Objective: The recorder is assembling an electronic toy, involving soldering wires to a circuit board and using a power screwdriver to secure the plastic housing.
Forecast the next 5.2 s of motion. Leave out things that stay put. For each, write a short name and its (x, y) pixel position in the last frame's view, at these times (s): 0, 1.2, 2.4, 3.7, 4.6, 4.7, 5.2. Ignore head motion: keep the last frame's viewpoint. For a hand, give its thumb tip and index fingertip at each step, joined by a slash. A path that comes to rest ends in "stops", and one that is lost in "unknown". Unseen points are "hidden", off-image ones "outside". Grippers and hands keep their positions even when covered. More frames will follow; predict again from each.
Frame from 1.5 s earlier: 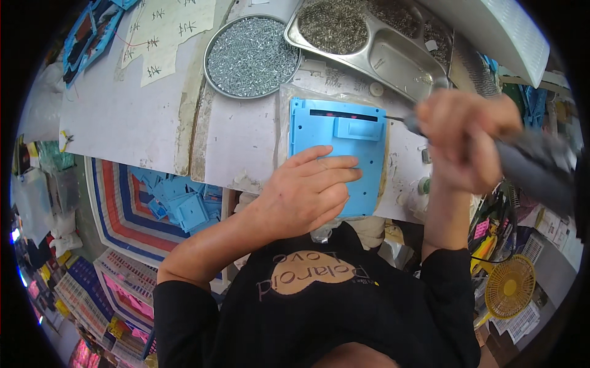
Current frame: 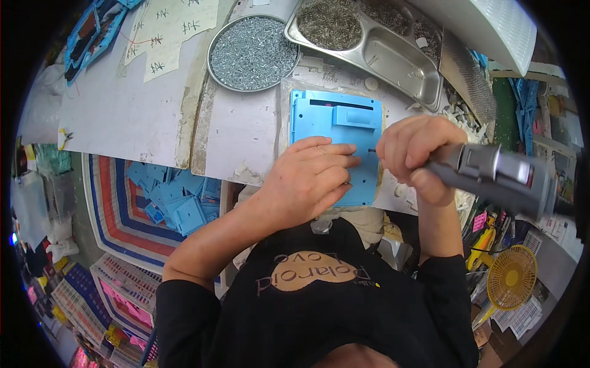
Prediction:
grey power screwdriver: (479, 171) (406, 36) (455, 161) (397, 235) (403, 274) (398, 277) (410, 270)
closed blue toy housing: (336, 149) (323, 150) (323, 150) (323, 150) (310, 164) (314, 163) (308, 174)
left hand: (343, 187)/(345, 180) (255, 65)/(252, 61) (291, 120)/(283, 114) (261, 66)/(247, 71) (294, 199)/(311, 179) (291, 193)/(316, 170) (297, 199)/(314, 174)
right hand: (416, 178)/(416, 155) (325, 47)/(326, 37) (461, 201)/(416, 112) (279, 214)/(299, 198) (327, 282)/(334, 234) (308, 274)/(321, 236) (318, 273)/(324, 238)

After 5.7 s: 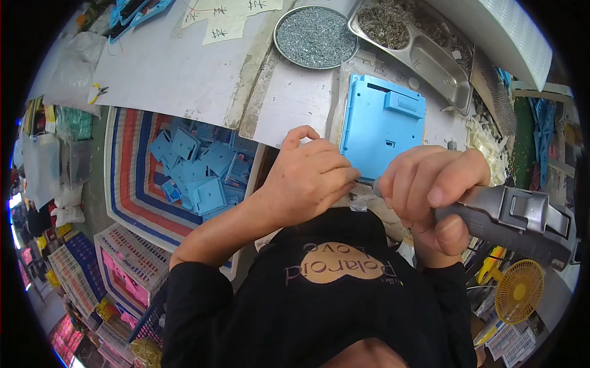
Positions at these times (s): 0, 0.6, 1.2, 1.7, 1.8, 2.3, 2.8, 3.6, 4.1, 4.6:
grey power screwdriver: (489, 213) (492, 223) (453, 213) (523, 202) (523, 188) (514, 168) (503, 201) (489, 197) (540, 197) (540, 154)
closed blue toy housing: (383, 129) (383, 129) (372, 130) (406, 131) (423, 131) (429, 130) (429, 137) (412, 140) (361, 74) hidden
left hand: (348, 186)/(351, 177) (346, 187)/(348, 177) (339, 196)/(360, 153) (350, 178)/(371, 147) (381, 164)/(402, 138) (381, 157)/(399, 136) (391, 139)/(405, 110) (385, 131)/(413, 110) (304, 61)/(303, 34) (162, 158)/(143, 163)
right hand: (441, 249)/(443, 195) (454, 252)/(449, 201) (360, 206)/(376, 183) (509, 200)/(506, 160) (516, 173)/(510, 142) (488, 136)/(483, 124) (475, 181)/(479, 168) (471, 181)/(467, 161) (551, 196)/(553, 168) (533, 137)/(529, 119)

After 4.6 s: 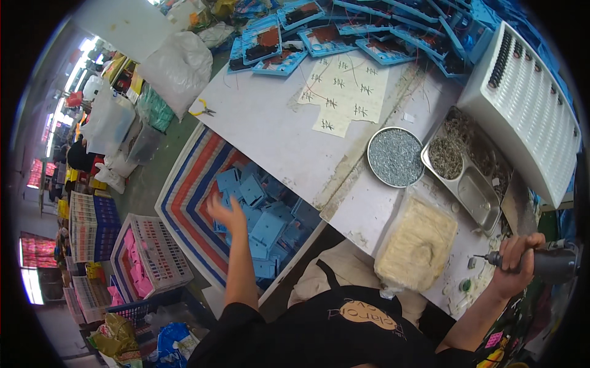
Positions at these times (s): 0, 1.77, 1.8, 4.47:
grey power screwdriver: (539, 263) (518, 178) stops
left hand: (232, 197)/(215, 193) (384, 277)/(391, 275) (384, 278)/(391, 275) (378, 263)/(383, 258)
right hand: (529, 252)/(529, 238) (433, 248)/(444, 232) (433, 248)/(444, 233) (578, 183)/(575, 178)

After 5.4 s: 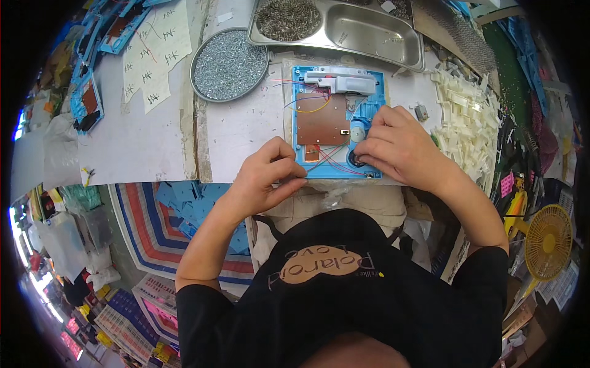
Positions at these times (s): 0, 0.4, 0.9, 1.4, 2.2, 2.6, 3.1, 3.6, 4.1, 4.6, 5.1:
white plastic plunger piece: hidden hidden hidden hidden (406, 176) (390, 177) (408, 180) (402, 176) (407, 169) (405, 169) (399, 166)
small metal spring: hidden hidden hidden hidden (367, 151) (368, 173) (387, 178) (381, 177) (386, 164) (384, 166) (379, 159)
left hand: (300, 181)/(300, 174) (299, 183)/(299, 175) (295, 186)/(296, 176) (343, 82)/(340, 72) (360, 149)/(362, 134) (355, 167)/(351, 162) (354, 114)/(347, 113) (347, 110)/(341, 106) (354, 114)/(347, 108) (359, 109)/(349, 103) (356, 106)/(352, 102)
right hand: (369, 159)/(363, 150) (364, 168)/(362, 157) (398, 149)/(400, 137) (433, 102)/(435, 101) (405, 174)/(409, 159) (379, 179)/(387, 170) (408, 201)/(403, 172) (401, 195)/(398, 167) (406, 184)/(405, 158) (404, 185)/(403, 160) (399, 180)/(398, 155)

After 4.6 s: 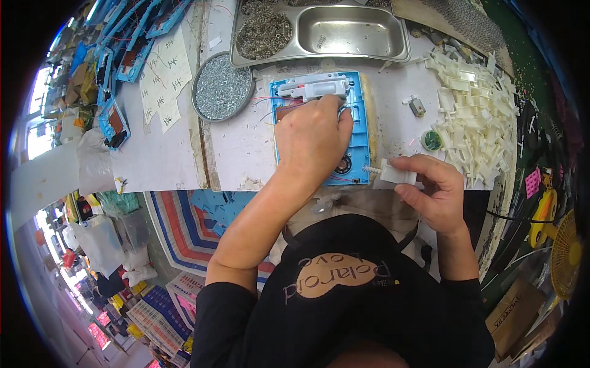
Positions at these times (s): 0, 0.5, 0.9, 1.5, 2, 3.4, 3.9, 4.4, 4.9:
white plastic plunger piece: (396, 173) (390, 170) (372, 144) (350, 140) (346, 140) hidden hidden hidden (353, 140)
small metal spring: (372, 170) (367, 164) (353, 140) hidden hidden hidden hidden hidden hidden
small silver motor: hidden hidden hidden hidden hidden (438, 136) (476, 146) (471, 146) (434, 138)
left hand: (347, 112)/(337, 107) (342, 110)/(338, 106) (313, 138)/(310, 132) (329, 135)/(328, 129) (327, 136)/(327, 130) (421, 139)/(409, 144) (455, 35)/(442, 25) (463, 21)/(457, 14) (362, 169)/(369, 158)
right hand: (395, 190)/(393, 162) (391, 184)/(388, 158) (379, 158)/(379, 136) (367, 153)/(359, 134) (360, 153)/(353, 137) (436, 152)/(441, 116) (466, 163)/(475, 124) (464, 162)/(471, 133) (439, 145)/(429, 125)

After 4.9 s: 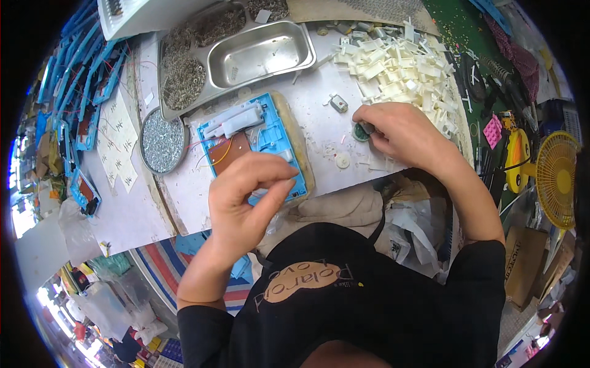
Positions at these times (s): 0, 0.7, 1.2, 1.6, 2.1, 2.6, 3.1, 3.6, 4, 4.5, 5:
small silver motor: (366, 127) (302, 174) (309, 175) (311, 175) (296, 193) (293, 190) (305, 151) (279, 139) (277, 133) stops
small white gear: hidden (307, 189) (308, 189) (307, 191) (291, 195) (290, 194) hidden hidden hidden hidden hidden
left hand: (288, 184)/(290, 172) (299, 196)/(284, 167) (304, 198)/(290, 170) (304, 197)/(290, 172) (287, 198)/(278, 191) (283, 200)/(274, 194) (266, 148)/(252, 135) (267, 188)/(261, 174) (241, 169)/(234, 166) (263, 139)/(256, 134) (262, 143)/(260, 136)
right hand: (373, 132)/(357, 116) (308, 191)/(293, 159) (314, 192)/(301, 158) (316, 194)/(304, 160) (312, 200)/(290, 187) (312, 201)/(290, 190) (319, 159)/(305, 145) (293, 143)/(282, 127) (290, 136)/(284, 122) (329, 130)/(316, 114) (523, 109)/(518, 102)

